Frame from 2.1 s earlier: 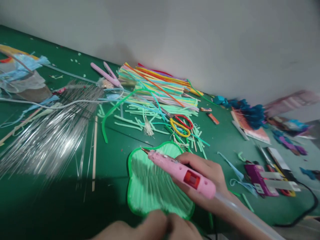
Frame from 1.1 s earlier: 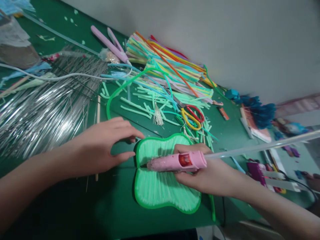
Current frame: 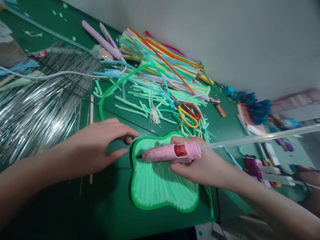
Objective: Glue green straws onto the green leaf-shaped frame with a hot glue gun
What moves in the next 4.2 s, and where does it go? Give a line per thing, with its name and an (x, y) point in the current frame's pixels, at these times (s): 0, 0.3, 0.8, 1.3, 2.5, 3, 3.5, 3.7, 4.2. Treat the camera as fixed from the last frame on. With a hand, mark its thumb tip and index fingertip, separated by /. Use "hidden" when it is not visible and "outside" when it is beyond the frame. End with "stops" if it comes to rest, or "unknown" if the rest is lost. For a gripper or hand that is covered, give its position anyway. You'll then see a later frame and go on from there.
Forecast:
pink hot glue gun: (172, 153) (171, 151) (171, 148) (171, 144) stops
left hand: (127, 147)/(138, 138) (126, 143)/(133, 140) (127, 142)/(132, 140) (126, 143)/(131, 140) (128, 144)/(135, 142) stops
right hand: (176, 162)/(179, 165) (175, 159)/(164, 163) (174, 157)/(176, 159) (174, 155)/(179, 153) (173, 155)/(181, 152) (173, 155)/(181, 152) (171, 154)/(179, 153) stops

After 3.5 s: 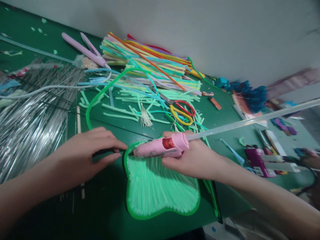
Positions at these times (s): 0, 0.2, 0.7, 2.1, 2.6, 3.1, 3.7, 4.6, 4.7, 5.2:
pink hot glue gun: (162, 146) (161, 145) (163, 144) (163, 143) (165, 141) (171, 140) (173, 140) (168, 140) stops
right hand: (165, 157)/(171, 155) (165, 156)/(171, 156) (166, 156)/(170, 154) (166, 153)/(167, 156) (167, 151)/(171, 154) (172, 150)/(178, 151) (172, 150)/(167, 152) (171, 150)/(152, 146) (172, 150)/(157, 150) (172, 150)/(153, 147)

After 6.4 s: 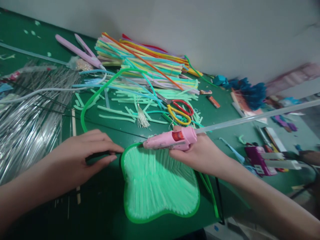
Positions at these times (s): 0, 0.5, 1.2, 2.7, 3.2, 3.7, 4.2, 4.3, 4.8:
pink hot glue gun: (170, 139) (172, 139) (175, 140) (176, 141) (177, 141) (180, 141) stops
right hand: (176, 148)/(176, 149) (176, 149)/(179, 154) (179, 149)/(163, 149) (180, 149)/(169, 152) (180, 148)/(172, 152) (182, 149)/(172, 151) (185, 149)/(174, 151) (185, 150)/(172, 151) (183, 149)/(171, 149)

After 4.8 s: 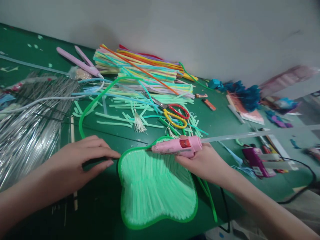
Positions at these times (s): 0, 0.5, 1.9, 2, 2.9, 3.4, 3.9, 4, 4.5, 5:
pink hot glue gun: (178, 146) (176, 147) (180, 145) (181, 145) (184, 145) (195, 147) (214, 118) (211, 118) (210, 121) (208, 125)
long green pipe cleaner: (106, 90) (106, 90) (106, 90) (106, 90) (106, 90) (106, 90) (106, 90) (106, 90) (110, 85) (176, 134)
left hand: (112, 160)/(120, 158) (114, 160)/(121, 158) (113, 160)/(120, 158) (113, 159)/(120, 158) (113, 161)/(119, 159) (113, 159)/(118, 157) (84, 127)/(74, 113) (83, 127)/(73, 118) (73, 121)/(61, 126) unknown
right hand: (179, 153)/(168, 152) (179, 154)/(166, 151) (183, 151)/(163, 148) (184, 152)/(163, 149) (184, 153)/(163, 150) (187, 151)/(177, 150) (212, 122)/(213, 118) (207, 123)/(210, 116) (214, 125)/(212, 115) unknown

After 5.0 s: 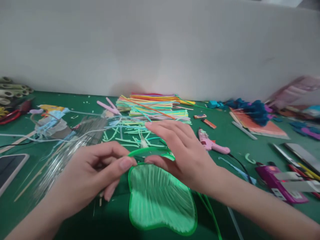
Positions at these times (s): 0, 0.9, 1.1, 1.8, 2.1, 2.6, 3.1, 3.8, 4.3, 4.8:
long green pipe cleaner: (162, 151) (147, 163) (146, 162) (143, 160) (142, 160) (143, 162) (143, 161) (141, 161) stops
left hand: (134, 159)/(128, 171) (123, 214)/(127, 199) (128, 216)/(130, 199) (136, 219)/(135, 197) (138, 220)/(134, 192) (140, 223)/(135, 192) (124, 213)/(129, 195) (123, 220)/(130, 205) outside/(132, 217) outside/(134, 215)
right hand: (147, 156)/(147, 132) (143, 160)/(143, 163) (142, 159)/(143, 162) (140, 156)/(140, 159) (140, 156)/(140, 159) (145, 159)/(143, 162) (146, 154)/(142, 159) stops

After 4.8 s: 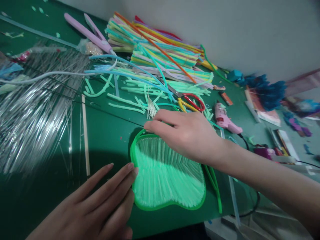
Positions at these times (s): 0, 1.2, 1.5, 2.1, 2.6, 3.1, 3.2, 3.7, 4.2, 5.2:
long green pipe cleaner: (143, 131) (149, 135) (150, 136) (151, 136) (150, 134) (149, 136) (149, 136) (154, 135) (159, 136) (158, 136)
left hand: (137, 227)/(137, 195) (132, 224)/(136, 192) (132, 226)/(136, 191) (126, 222)/(142, 184) (129, 206)/(142, 175) (128, 203)/(142, 172) (128, 204)/(142, 172) (129, 203)/(145, 170) (125, 200)/(143, 170) (122, 203)/(144, 170)
right hand: (158, 125)/(149, 128) (161, 131)/(157, 134) (163, 133)/(158, 136) (164, 134)/(158, 136) (163, 132)/(157, 134) (164, 137)/(157, 137) (163, 138)/(156, 137) (162, 139)/(156, 140) (162, 141)/(158, 144) (161, 141)/(156, 143)

